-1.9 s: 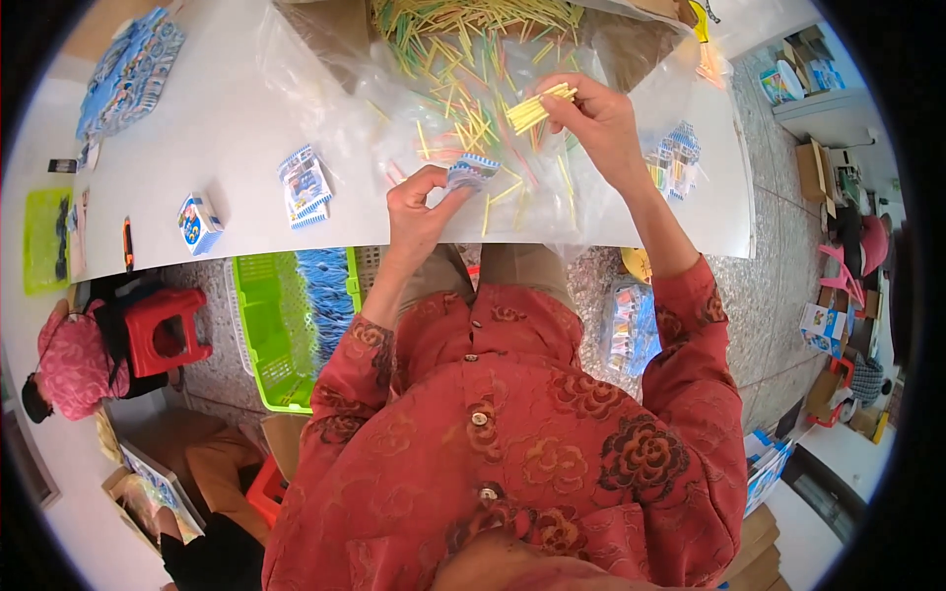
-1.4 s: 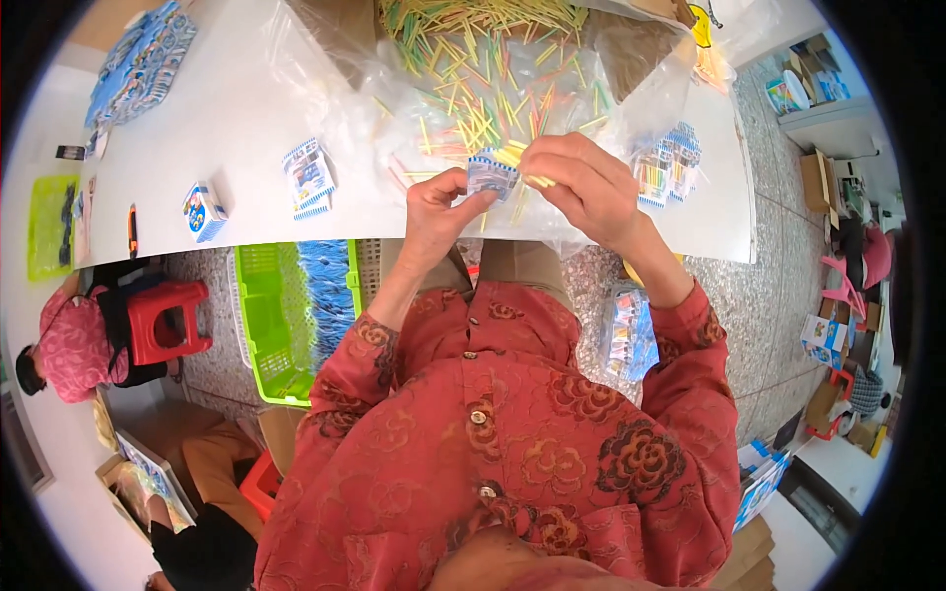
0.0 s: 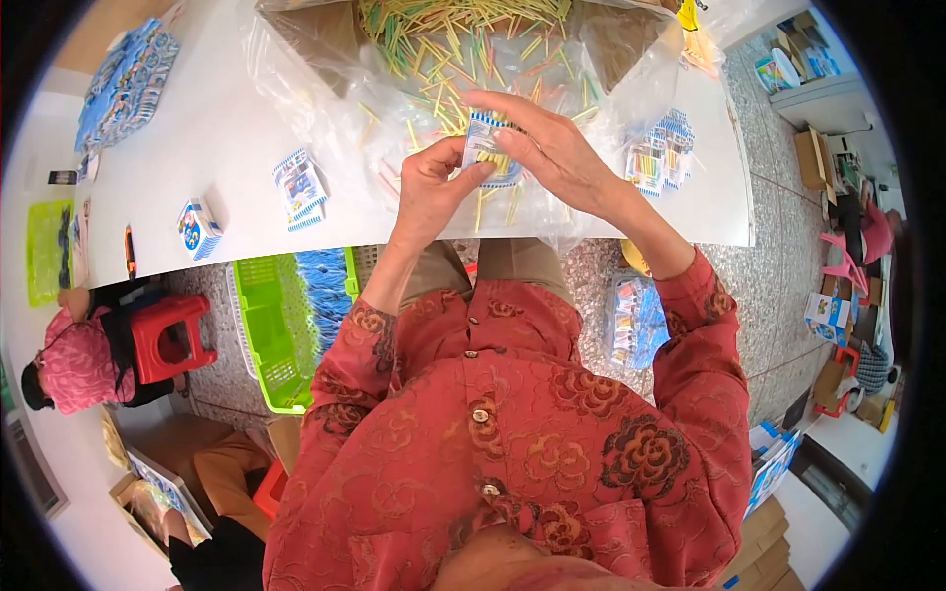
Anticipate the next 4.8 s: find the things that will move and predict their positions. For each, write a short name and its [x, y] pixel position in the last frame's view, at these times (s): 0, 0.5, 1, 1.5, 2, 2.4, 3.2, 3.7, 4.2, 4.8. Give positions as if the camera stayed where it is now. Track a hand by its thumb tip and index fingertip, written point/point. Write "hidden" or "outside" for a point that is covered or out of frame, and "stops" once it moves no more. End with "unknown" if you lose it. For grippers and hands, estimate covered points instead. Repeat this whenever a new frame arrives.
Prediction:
blue and white plastic packet: [491, 149] [487, 148] [497, 159] [639, 174] [652, 163] stops
bunch of yellow straws: [494, 152] [486, 157] [497, 171] [636, 179] [650, 165] stops
blue and white plastic packet: [299, 183] [299, 183] [299, 183] [299, 183] [299, 183] [299, 182] [277, 183] [396, 209] [431, 216] [439, 223]
left hand: [487, 166]/[488, 150] [458, 146]/[461, 141] [484, 173]/[479, 170] [466, 181]/[468, 174] [307, 185]/[294, 180] [291, 183]/[268, 195] [262, 185]/[259, 185] [376, 201]/[379, 204] [432, 227]/[422, 227] [445, 228]/[433, 229]
right hand: [502, 133]/[475, 96] [513, 141]/[509, 131] [508, 157]/[504, 145] [638, 167]/[635, 158] [653, 147]/[668, 142] [658, 152]/[666, 138] [580, 156]/[569, 146] [422, 186]/[414, 168] [442, 205]/[440, 193] [465, 230]/[455, 209]

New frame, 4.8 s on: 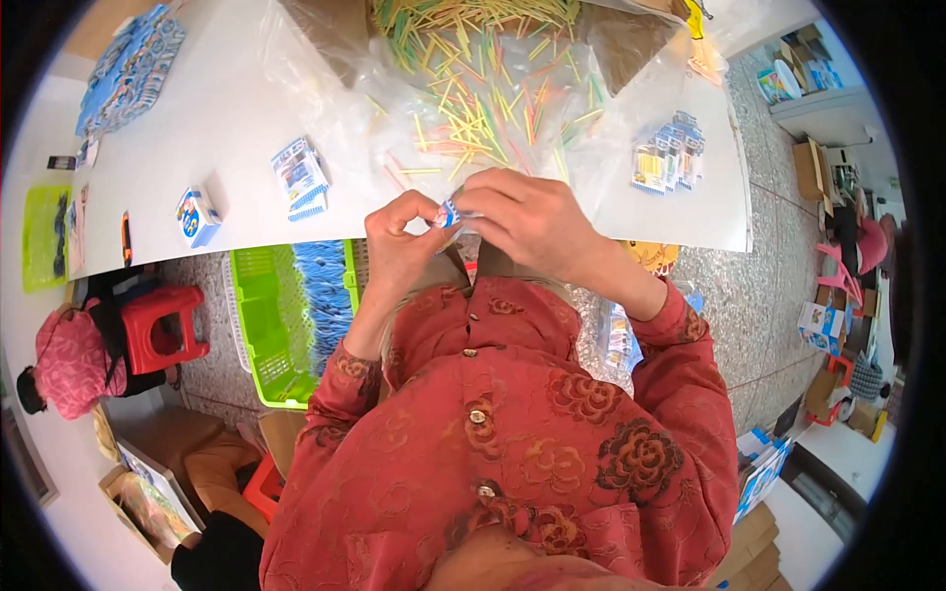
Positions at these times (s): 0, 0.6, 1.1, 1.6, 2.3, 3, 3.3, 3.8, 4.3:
blue and white plastic packet: [448, 216] [458, 214] [437, 195] [414, 180] [426, 185] [425, 183] [421, 178] [421, 180] [441, 161]
bunch of green and yellow straws: hidden hidden hidden hidden hidden [473, 37] [528, 85] [516, 99] [533, 92]
left hand: [450, 222]/[438, 223] [461, 231]/[456, 217] [448, 198]/[443, 187] [426, 195]/[424, 186] [430, 207]/[426, 201] [428, 203]/[429, 189] [428, 194]/[427, 182] [424, 196]/[420, 190] [441, 177]/[437, 171]
right hand: [472, 224]/[463, 202] [481, 223]/[481, 218] [454, 195]/[446, 185] [450, 60]/[429, 50] [421, 58]/[405, 58] [456, 51]/[456, 45] [512, 92]/[508, 89] [501, 109]/[503, 99] [515, 107]/[511, 102]

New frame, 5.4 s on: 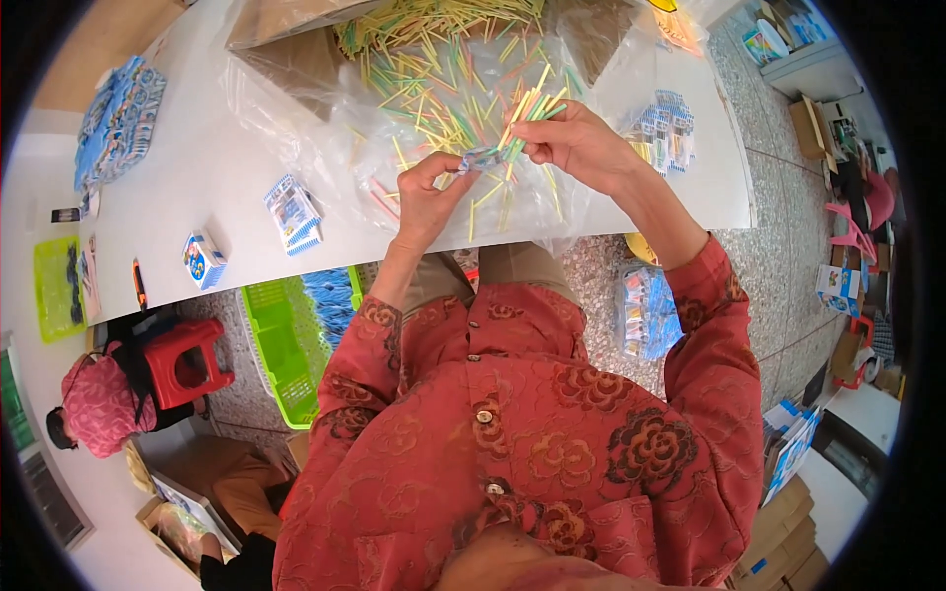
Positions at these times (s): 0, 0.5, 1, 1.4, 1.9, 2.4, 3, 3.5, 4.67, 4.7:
blue and white plastic packet: [480, 160] [484, 165] [485, 154] [488, 144] [477, 138] [467, 143] [527, 171] [655, 155] [624, 155] [624, 155]
bunch of green and yellow straws: [526, 117] [525, 108] [512, 116] [499, 120] [483, 134] [478, 149] [510, 180] [644, 157] hidden hidden
blue and white plastic packet: [293, 210] [293, 210] [293, 210] [293, 210] [293, 210] [293, 210] [293, 210] [293, 210] [276, 199] [275, 197]
left hand: [471, 173]/[464, 168] [480, 178]/[474, 170] [485, 173]/[479, 168] [489, 162]/[483, 156] [487, 166]/[484, 155] [460, 147]/[463, 138] [490, 179]/[485, 178] [416, 193]/[417, 184] [268, 209]/[265, 219] [264, 209]/[262, 219]
right hand: [515, 124]/[503, 121] [513, 111]/[510, 117] [497, 133]/[493, 130] [501, 105]/[484, 106] [480, 118]/[464, 100] [501, 131]/[497, 130] [510, 176]/[500, 154] [647, 151]/[647, 150] [612, 160]/[605, 148] [602, 161]/[594, 149]

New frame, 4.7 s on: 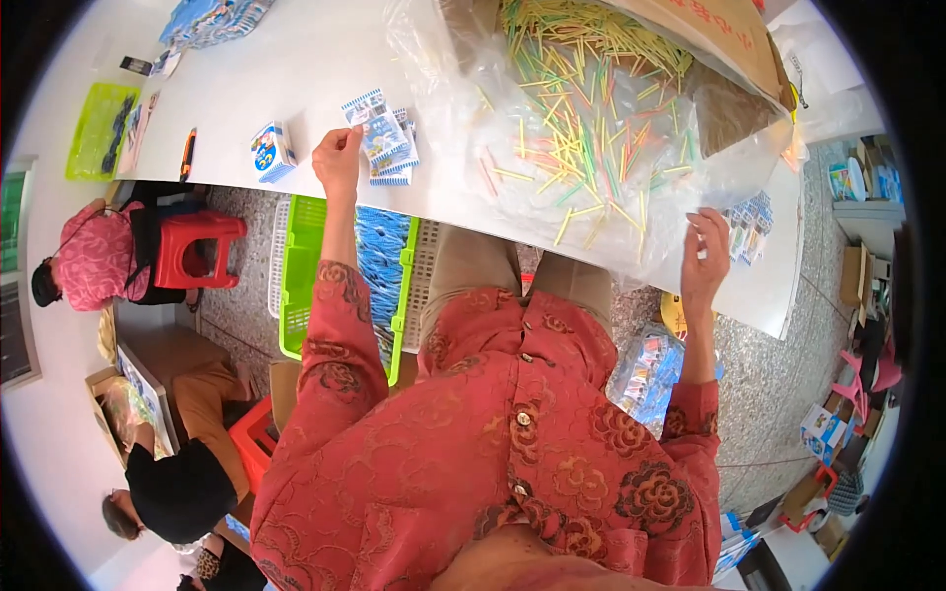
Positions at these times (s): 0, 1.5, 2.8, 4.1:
blue and white plastic packet: [375, 124] [563, 193] [503, 161] [511, 163]
left hand: [360, 130]/[353, 139] [541, 216]/[527, 217] [501, 182]/[486, 191] [510, 189]/[500, 189]
right hand: [692, 229]/[690, 216] [590, 215]/[596, 183] [567, 75]/[581, 68] [540, 72]/[550, 58]

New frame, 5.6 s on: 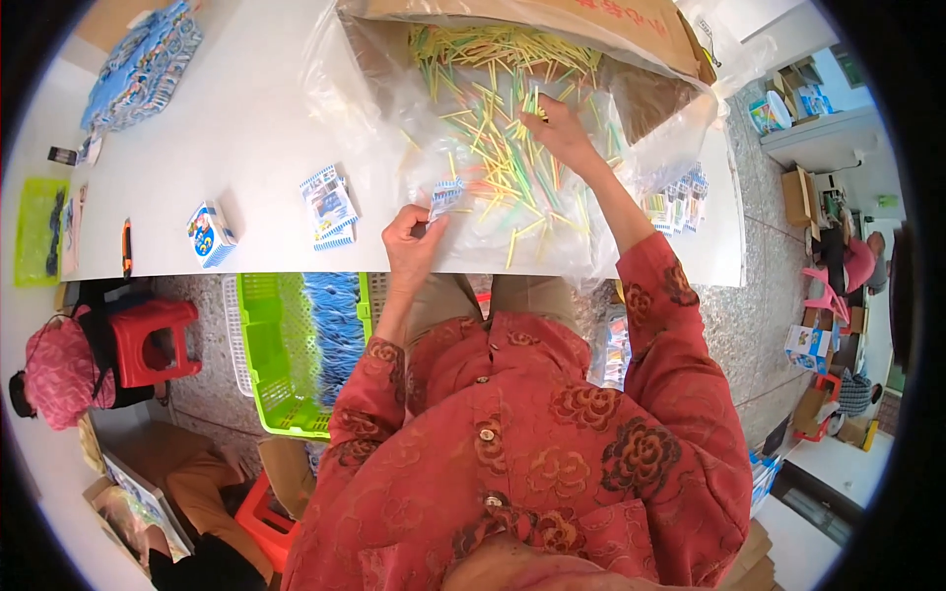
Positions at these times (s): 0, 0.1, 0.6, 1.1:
blue and white plastic packet: [445, 198] [444, 196] [463, 188] [524, 190]
bunch of green and yellow straws: [532, 106] [538, 113] [544, 139] [583, 142]
left hand: [441, 219]/[433, 222] [440, 217]/[433, 221] [462, 213]/[453, 217] [511, 209]/[499, 207]
right hand: [520, 118]/[526, 113] [530, 125]/[537, 119] [535, 151]/[540, 141] [579, 137]/[563, 142]

